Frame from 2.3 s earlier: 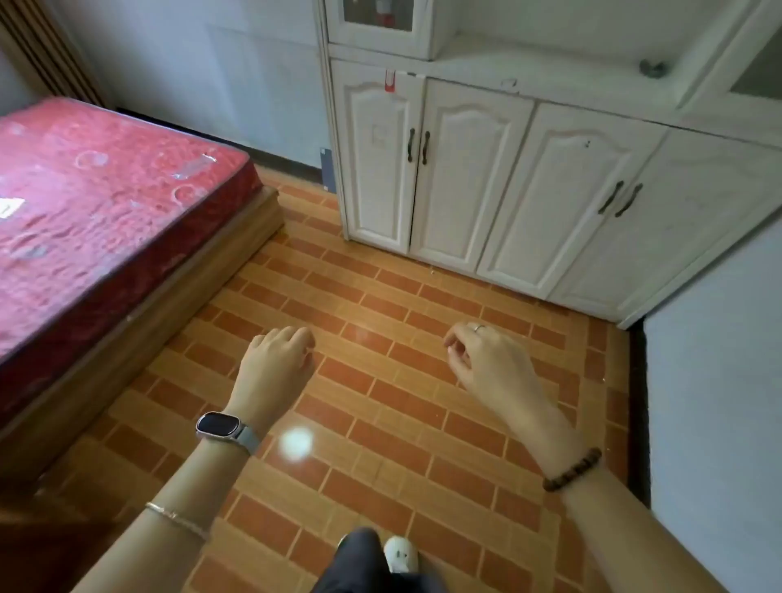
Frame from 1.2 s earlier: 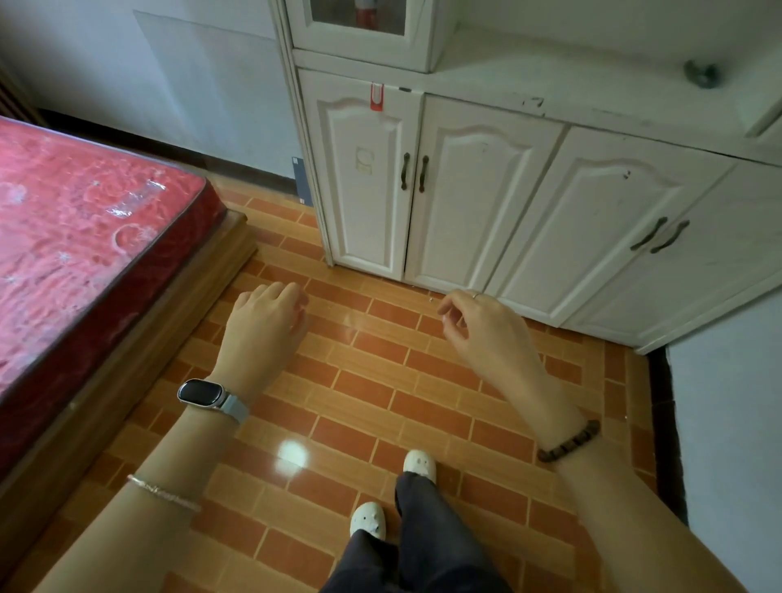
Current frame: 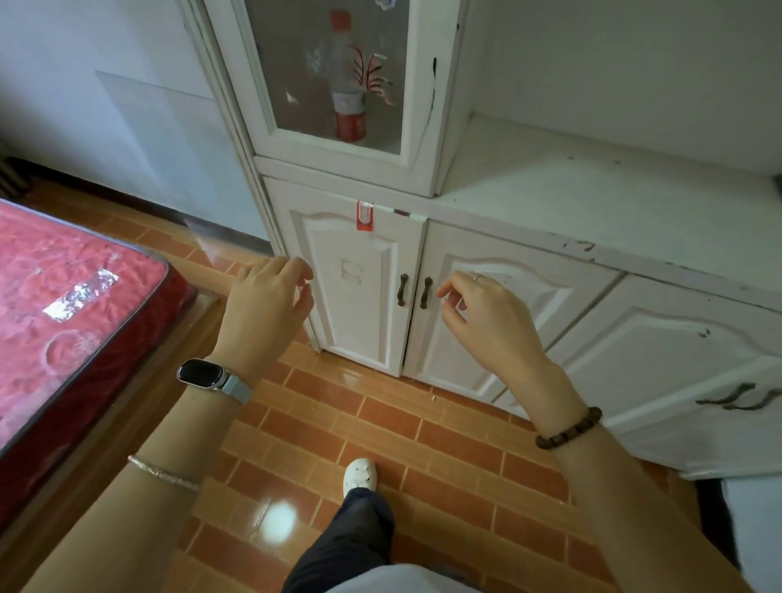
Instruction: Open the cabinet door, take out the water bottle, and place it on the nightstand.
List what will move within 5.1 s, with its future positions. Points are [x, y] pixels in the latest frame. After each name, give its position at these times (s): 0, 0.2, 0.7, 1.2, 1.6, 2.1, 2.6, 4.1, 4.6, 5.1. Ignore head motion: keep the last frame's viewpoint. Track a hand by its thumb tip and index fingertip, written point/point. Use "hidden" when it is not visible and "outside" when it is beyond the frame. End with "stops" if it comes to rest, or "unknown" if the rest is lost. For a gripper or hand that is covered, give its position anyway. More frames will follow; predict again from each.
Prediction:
white glass-panel cabinet door: [336, 79] [336, 79] [336, 79] [336, 79] [336, 79] outside outside outside outside outside
left hand: [304, 286]/[306, 279] [304, 233]/[307, 226] [331, 122]/[335, 118] outside outside outside outside unknown
right hand: [448, 298]/[441, 295] [432, 247]/[426, 244] [455, 131]/[445, 125] outside outside outside outside unknown

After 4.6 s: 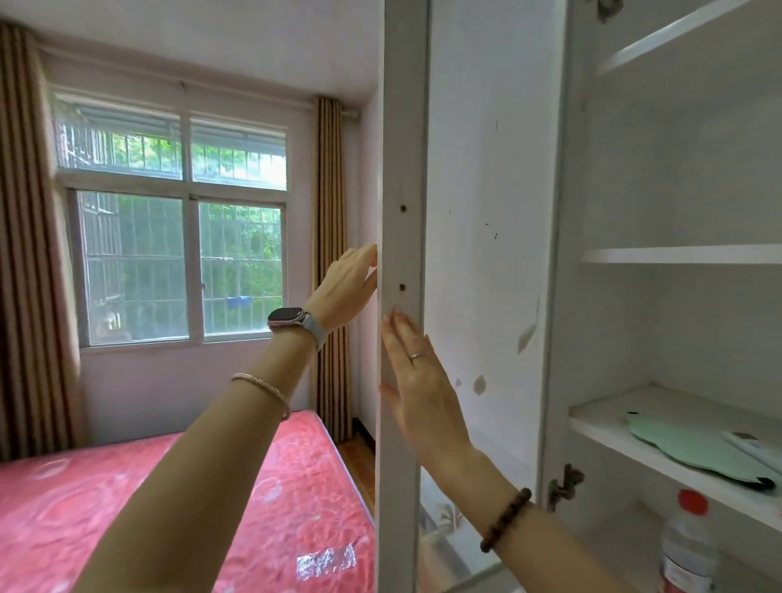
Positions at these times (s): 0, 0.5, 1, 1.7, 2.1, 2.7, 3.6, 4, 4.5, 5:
white glass-panel cabinet door: [470, 281] [471, 299] [459, 443] stops
water bottle with red cap: [688, 553] [688, 553] [688, 553] [688, 553] [688, 553] [684, 558] [673, 583] outside outside outside
left hand: [385, 260]/[380, 275] [376, 267]/[382, 274] [385, 378]/[385, 360] outside outside/[641, 577] outside/[664, 560] outside outside outside outside
right hand: [390, 386]/[390, 320] [383, 384]/[387, 319] [524, 466]/[519, 433] outside [711, 592]/[742, 569] [662, 534]/[691, 521] [644, 564]/[678, 552] outside outside outside

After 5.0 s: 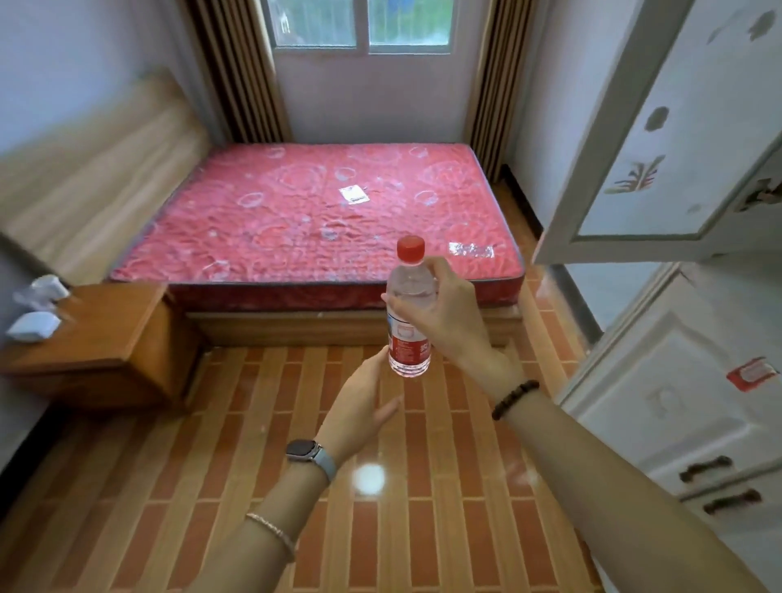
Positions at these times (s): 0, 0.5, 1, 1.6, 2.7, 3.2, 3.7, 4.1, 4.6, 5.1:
water bottle with red cap: [409, 308] [123, 347] outside outside outside outside outside outside outside outside
left hand: [403, 395]/[390, 342] [164, 434]/[144, 383] [34, 423]/outside [14, 333]/outside outside outside outside [18, 327]/outside [16, 325]/[1, 328] [0, 318]/outside
right hand: [385, 300]/[410, 273] [80, 349]/[122, 310] outside outside outside outside outside outside outside outside

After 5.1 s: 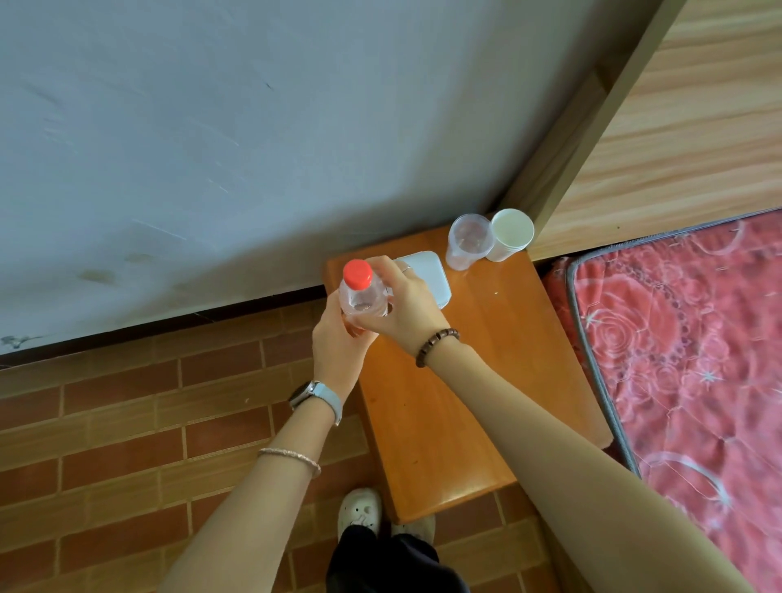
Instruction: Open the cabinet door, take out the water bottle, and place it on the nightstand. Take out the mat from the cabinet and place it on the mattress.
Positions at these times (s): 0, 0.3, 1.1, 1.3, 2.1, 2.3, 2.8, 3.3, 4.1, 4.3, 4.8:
water bottle with red cap: [362, 296] [363, 263] [363, 269] [363, 269] [363, 269] [363, 269] [363, 269] hidden hidden hidden hidden
left hand: [382, 316]/[364, 290] [377, 286]/[358, 262] [374, 293]/[353, 258] [361, 313]/[339, 269] [391, 432]/[408, 405] [471, 519]/[501, 476] unknown
right hand: [347, 312]/[361, 263] [345, 278]/[368, 233] [393, 281]/[379, 229] [407, 285]/[406, 235] [778, 567]/[712, 516] outside unknown

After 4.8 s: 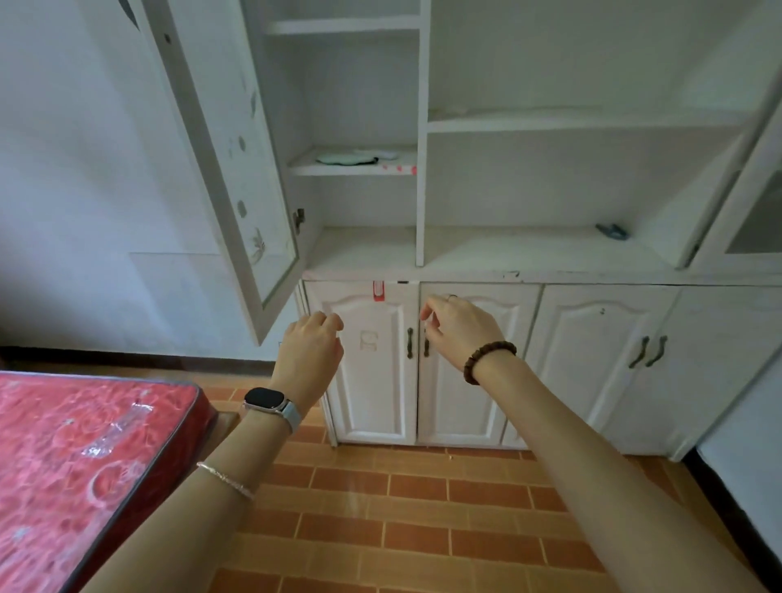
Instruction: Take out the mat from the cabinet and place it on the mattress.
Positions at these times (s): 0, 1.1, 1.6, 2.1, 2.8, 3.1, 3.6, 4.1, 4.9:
green cloud-shaped mat: [347, 158] [347, 158] [347, 158] [347, 158] [349, 136] [360, 145] [369, 214] [351, 357] outside
left hand: [331, 336]/[337, 325] [345, 187]/[347, 184] [336, 148]/[335, 146] [336, 150]/[329, 152] [337, 138]/[324, 122] [343, 145]/[322, 123] [345, 217]/[337, 218] [332, 375]/[324, 382] outside
right hand: [433, 314]/[426, 313] [402, 172]/[400, 174] [368, 138]/[369, 134] [350, 153]/[359, 137] [359, 136]/[360, 121] [374, 139]/[373, 127] [386, 203]/[386, 196] [363, 333]/[361, 327] outside

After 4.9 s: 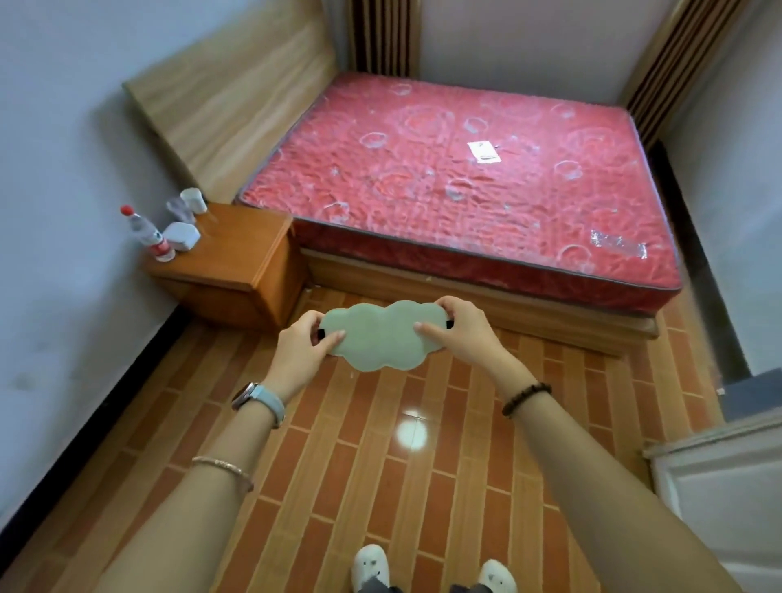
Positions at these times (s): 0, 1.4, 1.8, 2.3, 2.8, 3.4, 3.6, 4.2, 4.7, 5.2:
green cloud-shaped mat: [384, 335] [274, 166] [243, 138] [235, 123] [240, 107] [252, 122] [254, 127] [271, 171] [269, 177] [260, 145]
left hand: [344, 331]/[334, 331] [245, 169]/[239, 171] [216, 139]/[210, 140] [211, 125]/[203, 128] [216, 103]/[208, 106] [243, 121]/[240, 121] [243, 124]/[242, 124] [261, 179]/[256, 175] [261, 187]/[255, 184] [244, 145]/[243, 147]
right hand: [415, 323]/[426, 317] [293, 155]/[299, 152] [261, 128]/[268, 128] [251, 115]/[258, 116] [254, 109]/[258, 111] [256, 113]/[260, 121] [262, 117]/[267, 122] [288, 168]/[289, 165] [284, 173]/[283, 169] [281, 141]/[277, 142]

